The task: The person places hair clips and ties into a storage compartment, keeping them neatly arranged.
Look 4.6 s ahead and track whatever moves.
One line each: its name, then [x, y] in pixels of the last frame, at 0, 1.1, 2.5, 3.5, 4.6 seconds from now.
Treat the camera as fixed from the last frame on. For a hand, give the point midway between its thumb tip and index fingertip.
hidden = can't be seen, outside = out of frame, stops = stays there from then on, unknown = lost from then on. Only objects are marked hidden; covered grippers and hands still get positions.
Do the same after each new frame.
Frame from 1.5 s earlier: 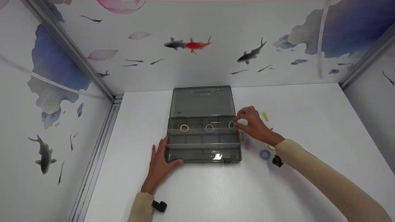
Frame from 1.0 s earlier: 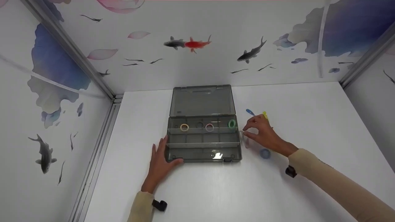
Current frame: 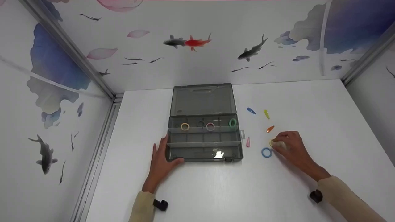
yellow hair tie: [273, 144] [276, 144] [257, 126] [234, 119] [222, 119]
right hand: [275, 145] [277, 144] [257, 127] [237, 122] [224, 121]

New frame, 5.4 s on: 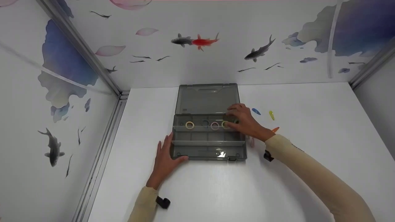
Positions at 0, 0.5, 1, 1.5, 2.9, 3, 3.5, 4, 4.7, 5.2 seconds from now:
blue hair tie: [270, 153] [270, 153] [270, 153] hidden [271, 153] [271, 153] [269, 152] [267, 145] [260, 127] [251, 119]
right hand: [228, 120] [234, 123] [246, 127] [255, 140] [271, 153] [271, 154] [271, 152] [269, 145] [261, 129] [251, 121]

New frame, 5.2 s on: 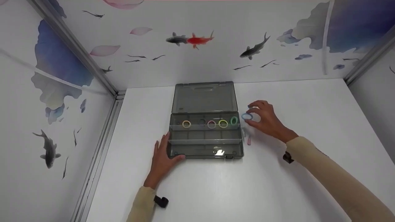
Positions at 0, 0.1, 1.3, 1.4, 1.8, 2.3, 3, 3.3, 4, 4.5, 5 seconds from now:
blue hair tie: [247, 117] [245, 116] [214, 117] [212, 117] [205, 119] [198, 120] [197, 125] stops
right hand: [248, 119] [247, 118] [216, 119] [214, 120] [207, 120] [201, 121] [199, 120] [210, 118] [232, 113] [242, 122] [248, 136]

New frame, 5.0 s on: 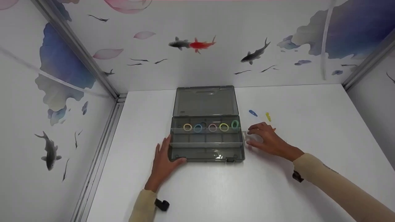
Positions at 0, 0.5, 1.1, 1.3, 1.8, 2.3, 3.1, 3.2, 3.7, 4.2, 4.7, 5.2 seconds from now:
pink hair clip: [250, 146] [250, 146] [250, 144] [250, 144] [253, 134] [245, 127] [219, 131] [216, 131] [205, 132] [196, 133] [189, 134] [185, 135]
right hand: [249, 140] [251, 144] [251, 144] [251, 143] [254, 134] [247, 128] [221, 131] [219, 131] [207, 132] [198, 133] [192, 135] [188, 135]

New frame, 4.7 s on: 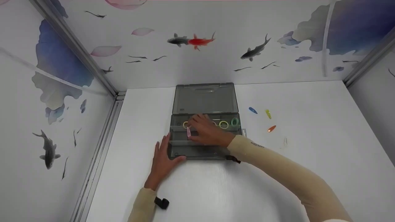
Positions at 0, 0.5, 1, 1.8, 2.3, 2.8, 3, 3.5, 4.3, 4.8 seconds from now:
right hand: [191, 133] [187, 133] [189, 132] [215, 120] [230, 114] [248, 110] [251, 111] [256, 111] [256, 112] [256, 118]

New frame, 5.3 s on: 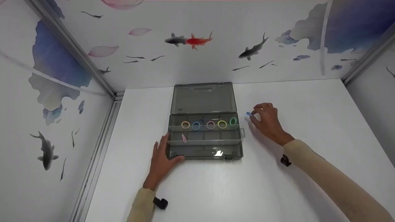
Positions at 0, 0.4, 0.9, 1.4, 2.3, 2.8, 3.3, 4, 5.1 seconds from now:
blue hair clip: [250, 115] [238, 115] [224, 118] [211, 123] [196, 131] [192, 134] [192, 138] [192, 143] [192, 143]
right hand: [253, 117] [242, 118] [228, 121] [216, 125] [200, 133] [196, 135] [198, 134] [232, 116] [265, 115]

